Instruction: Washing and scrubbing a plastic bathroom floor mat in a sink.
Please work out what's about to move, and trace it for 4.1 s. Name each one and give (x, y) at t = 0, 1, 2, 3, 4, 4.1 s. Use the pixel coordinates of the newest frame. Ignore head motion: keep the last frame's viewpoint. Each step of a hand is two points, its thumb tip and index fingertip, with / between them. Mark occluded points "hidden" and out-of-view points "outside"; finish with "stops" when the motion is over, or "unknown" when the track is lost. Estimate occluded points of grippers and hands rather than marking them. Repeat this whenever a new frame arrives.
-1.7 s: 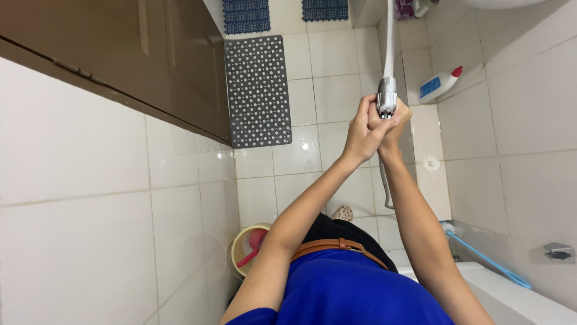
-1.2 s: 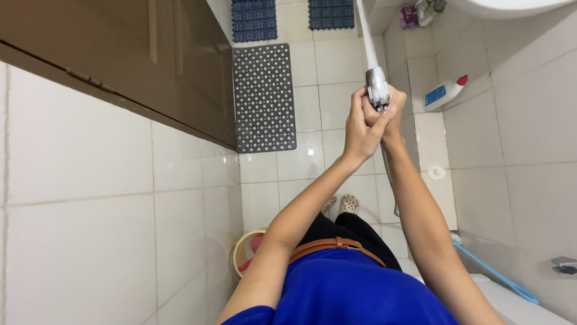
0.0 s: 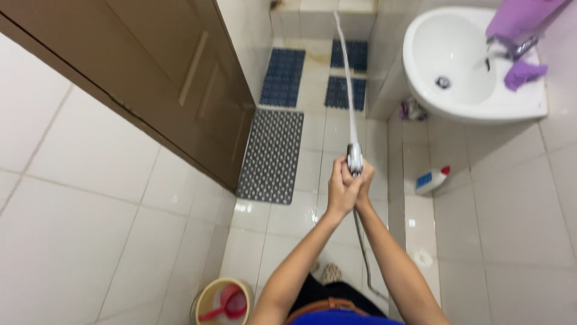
chrome bidet sprayer with hose: (354, 159) (338, 110) (336, 117) (338, 115) (363, 99) (361, 101)
left hand: (364, 176)/(350, 158) (342, 118)/(333, 109) (349, 123)/(333, 115) (353, 120)/(333, 114) (372, 109)/(356, 94) (371, 110)/(354, 95)
right hand: (343, 164)/(350, 170) (330, 116)/(334, 123) (330, 125)/(335, 129) (332, 125)/(336, 128) (353, 105)/(358, 110) (352, 108)/(357, 113)

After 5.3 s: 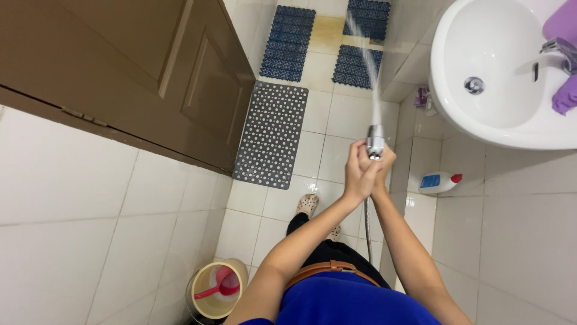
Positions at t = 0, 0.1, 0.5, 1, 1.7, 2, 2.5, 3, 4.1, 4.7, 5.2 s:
chrome bidet sprayer with hose: (375, 142) (389, 144) (394, 152) (315, 194) (259, 269) (289, 253) (289, 283) (288, 305) (305, 238) (379, 213) (403, 216)
left hand: (378, 159)/(365, 140) (388, 162)/(378, 143) (395, 172)/(386, 153) (330, 209)/(308, 198) (270, 290)/(249, 273) (299, 290)/(269, 263) outside/(261, 317) outside outside/(284, 311) (294, 249)/(291, 232) (234, 180)/(235, 179)
right hand: (361, 146)/(367, 154) (374, 145)/(378, 155) (380, 153)/(386, 162) (311, 201)/(318, 205) (260, 272)/(265, 271) (293, 251)/(297, 250) (285, 294)/(287, 293) (278, 314)/(280, 316) (301, 250)/(308, 251) (370, 218)/(378, 224) (393, 216)/(394, 224)

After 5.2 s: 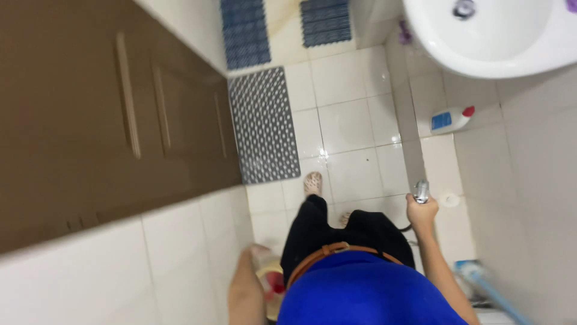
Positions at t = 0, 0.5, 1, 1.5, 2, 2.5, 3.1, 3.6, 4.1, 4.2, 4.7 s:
chrome bidet sprayer with hose: (421, 191) (455, 230) (449, 323) outside (339, 317) (301, 279) (300, 259) (280, 242) (276, 225) (282, 230) (338, 279)
left hand: (241, 210)/(242, 206) (363, 164)/(367, 156) (408, 287)/(431, 307) (376, 280)/(373, 286) (362, 277)/(361, 287) (335, 263)/(330, 274) (330, 236)/(328, 240) (319, 226)/(318, 231) (314, 214)/(313, 218) (320, 216)/(316, 221) (362, 247)/(358, 256)
right hand: (410, 194)/(414, 201) (446, 220)/(441, 228) (453, 305)/(442, 305) outside/(381, 315) outside/(363, 316) (317, 298)/(322, 290) (312, 266)/(317, 260) (292, 249)/(297, 245) (285, 233)/(290, 230) (292, 236)/(297, 232) (351, 284)/(354, 275)

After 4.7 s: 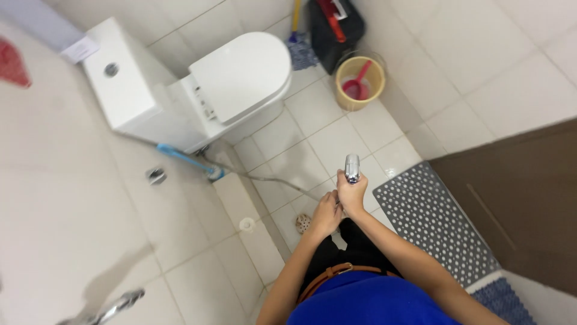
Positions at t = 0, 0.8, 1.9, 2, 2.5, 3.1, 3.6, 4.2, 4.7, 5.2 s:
chrome bidet sprayer with hose: (352, 169) (292, 121) (222, 116) (217, 129) (177, 140) (159, 170) (153, 174) stops
left hand: (340, 204)/(339, 193) (297, 143)/(293, 139) (214, 132)/(207, 129) (209, 146)/(202, 142) (173, 159)/(160, 163) (177, 165)/(170, 175) (167, 159)/(164, 175) (162, 160)/(150, 179) (217, 189)/(217, 202) (370, 240)/(373, 249)
right hand: (341, 170)/(342, 180) (276, 124)/(284, 129) (188, 118)/(189, 114) (177, 131)/(177, 122) (145, 156)/(147, 150) (149, 179)/(146, 174) (150, 183)/(145, 178) (148, 177)/(131, 164) (206, 199)/(206, 200) (369, 249)/(369, 250)

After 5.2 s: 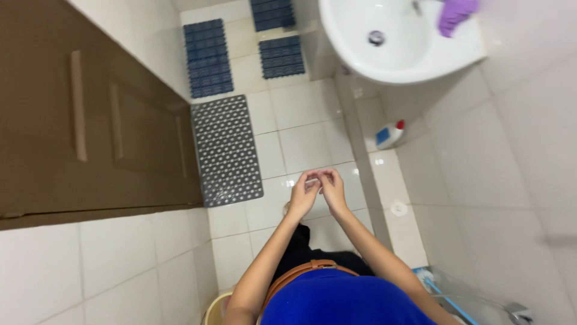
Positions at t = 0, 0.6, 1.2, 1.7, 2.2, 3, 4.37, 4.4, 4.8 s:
square blue plastic grid mat: (272, 12) (272, 12) (272, 12) (272, 12) (272, 12) (272, 12) (257, 20) (257, 17) (270, 11)
left hand: (318, 183)/(318, 173) (257, 103)/(255, 96) (225, 17)/(222, 15) outside outside (255, 34)/(255, 38) (256, 27)/(254, 34) (256, 25)/(254, 33) (259, 19)/(261, 23)
right hand: (321, 173)/(320, 172) (262, 99)/(261, 101) (226, 19)/(226, 23) outside outside (264, 36)/(267, 39) (283, 48)/(282, 49) (283, 46)/(283, 46) (280, 31)/(279, 32)

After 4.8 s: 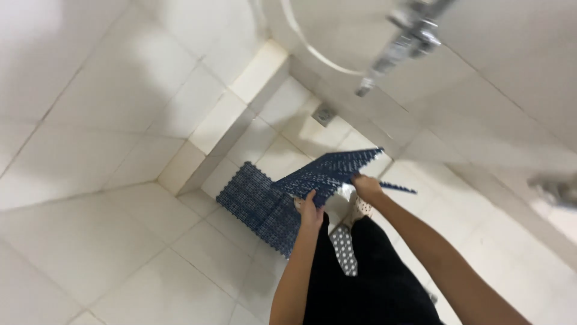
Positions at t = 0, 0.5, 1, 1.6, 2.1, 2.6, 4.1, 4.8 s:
square blue plastic grid mat: (326, 173) (356, 191) (321, 215) (321, 213) (362, 244) outside outside outside
square blue plastic grid mat: (379, 184) (449, 215) (394, 218) (370, 161) (396, 172) stops
left hand: (313, 190)/(312, 186) (348, 208)/(343, 203) (319, 233)/(312, 229) (313, 238)/(313, 235) (340, 264)/(339, 255) outside outside outside
right hand: (357, 183)/(353, 181) (421, 205)/(420, 200) (375, 209)/(375, 205) (371, 161)/(387, 148) (417, 245)/(411, 249) outside outside outside

